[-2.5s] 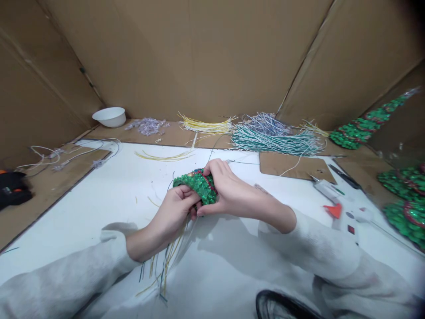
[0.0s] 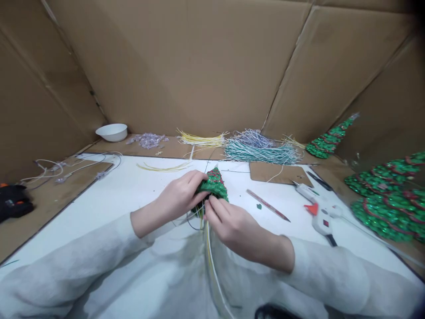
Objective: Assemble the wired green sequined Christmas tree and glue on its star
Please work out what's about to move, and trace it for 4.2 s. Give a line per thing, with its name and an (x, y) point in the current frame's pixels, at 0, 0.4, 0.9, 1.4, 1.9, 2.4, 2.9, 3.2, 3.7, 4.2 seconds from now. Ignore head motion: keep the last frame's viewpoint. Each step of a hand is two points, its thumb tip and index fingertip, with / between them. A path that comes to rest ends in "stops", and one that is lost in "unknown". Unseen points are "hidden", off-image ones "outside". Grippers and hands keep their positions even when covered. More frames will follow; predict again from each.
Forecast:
green Christmas tree with wires: (212, 185) (215, 190) (214, 193) (214, 193) (213, 193) (212, 196) stops
left hand: (207, 191)/(209, 183) (207, 199)/(212, 188) (207, 205)/(211, 192) (208, 205)/(212, 192) (206, 203)/(206, 189) (204, 203)/(203, 193) stops
right hand: (213, 216)/(206, 205) (206, 230)/(208, 218) (202, 243)/(212, 232) (201, 235)/(215, 234) (201, 242)/(205, 225) (209, 230)/(203, 218) (210, 232)/(204, 219) (209, 230)/(203, 218) (207, 222)/(202, 217) (208, 223)/(201, 218)

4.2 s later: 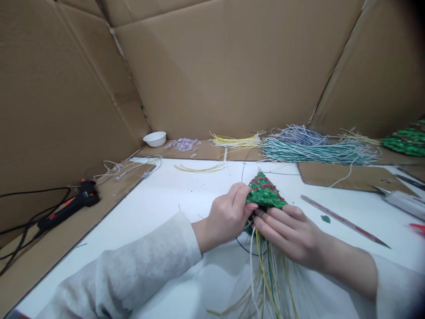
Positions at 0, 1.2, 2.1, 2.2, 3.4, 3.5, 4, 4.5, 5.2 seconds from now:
left hand: (254, 205)/(255, 192) (258, 202)/(253, 193) (262, 202)/(251, 194) (260, 201)/(251, 194) (262, 201)/(252, 192) (261, 200)/(251, 192) (262, 199)/(250, 194) (260, 200)/(250, 194) (258, 200)/(251, 192)
right hand: (266, 230)/(253, 222) (272, 237)/(257, 223) (271, 237)/(256, 221) (271, 237)/(256, 221) (261, 229)/(255, 220) (262, 230)/(255, 220) (265, 232)/(255, 220) (264, 230)/(254, 218) (259, 229)/(251, 216)

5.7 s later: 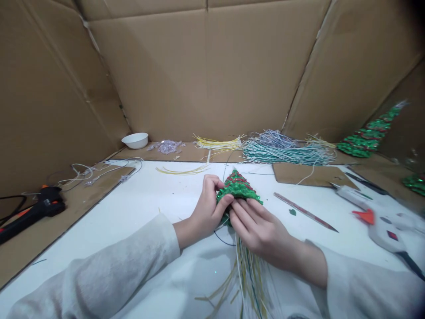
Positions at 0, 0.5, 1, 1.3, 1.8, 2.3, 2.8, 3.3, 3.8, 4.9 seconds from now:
green Christmas tree with wires: (237, 188) (245, 188) (248, 189) (245, 190) (245, 189) (245, 188) (243, 194) (240, 197) (233, 191) (250, 200)
white hot glue gun: (375, 215) (375, 215) (375, 215) (375, 215) (375, 215) (375, 215) (375, 215) (376, 210) (407, 196) (284, 174)
left hand: (229, 193)/(224, 190) (228, 191)/(225, 190) (228, 191)/(226, 190) (229, 194)/(224, 191) (227, 193)/(224, 192) (228, 194)/(224, 193) (227, 194)/(222, 193) (228, 191)/(219, 193) (222, 185)/(218, 191) (239, 210)/(228, 197)
right hand: (239, 222)/(231, 209) (234, 220)/(232, 215) (232, 216)/(231, 214) (232, 219)/(232, 216) (230, 217)/(235, 217) (231, 219)/(236, 217) (294, 225)/(295, 219) (362, 217)/(391, 235) (399, 212)/(407, 229) (268, 179)/(269, 179)

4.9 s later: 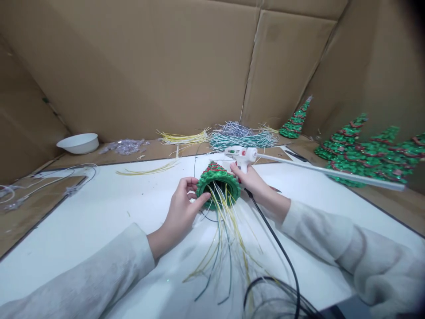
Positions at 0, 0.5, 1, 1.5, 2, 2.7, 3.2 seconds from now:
green Christmas tree with wires: (217, 183) (224, 181) (233, 191) stops
white hot glue gun: (242, 157) (256, 153) (261, 162) (264, 162) (265, 161) (266, 163) (269, 166)
left hand: (208, 192)/(198, 184) (208, 210)/(211, 201) (209, 232)/(223, 231) (209, 233)/(231, 223) (210, 230)/(225, 221) (214, 227)/(223, 234) (206, 229)/(215, 221)
right hand: (229, 162)/(231, 162) (243, 160)/(240, 161) (249, 170)/(243, 161) (250, 172)/(247, 160) (249, 172)/(248, 160) (253, 174)/(250, 170) (252, 176)/(252, 169)

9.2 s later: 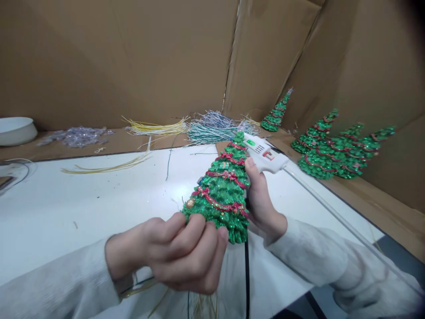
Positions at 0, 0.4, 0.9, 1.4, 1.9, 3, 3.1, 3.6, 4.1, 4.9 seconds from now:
green Christmas tree with wires: (224, 191) (224, 186) (225, 186) (225, 188) (225, 193) (207, 178) (198, 170) (179, 164) (190, 168) (193, 170)
white hot glue gun: (264, 154) (267, 151) (262, 152) (256, 154) (259, 149) (257, 148) (272, 137) (256, 199) (219, 209) (217, 214)
left hand: (203, 230)/(217, 240) (205, 231)/(210, 235) (203, 226)/(210, 226) (212, 216)/(214, 188) (223, 236)/(209, 170) (187, 198)/(194, 158) (165, 173)/(192, 156) (147, 148)/(180, 147) (157, 153)/(191, 158) (160, 156)/(193, 160)
right hand: (247, 158)/(236, 154) (250, 157)/(244, 152) (246, 158)/(239, 154) (241, 156)/(233, 154) (238, 162)/(241, 159) (256, 145)/(240, 154) (272, 139)/(250, 147) (234, 235)/(234, 202) (219, 214)/(223, 207) (229, 209)/(227, 211)

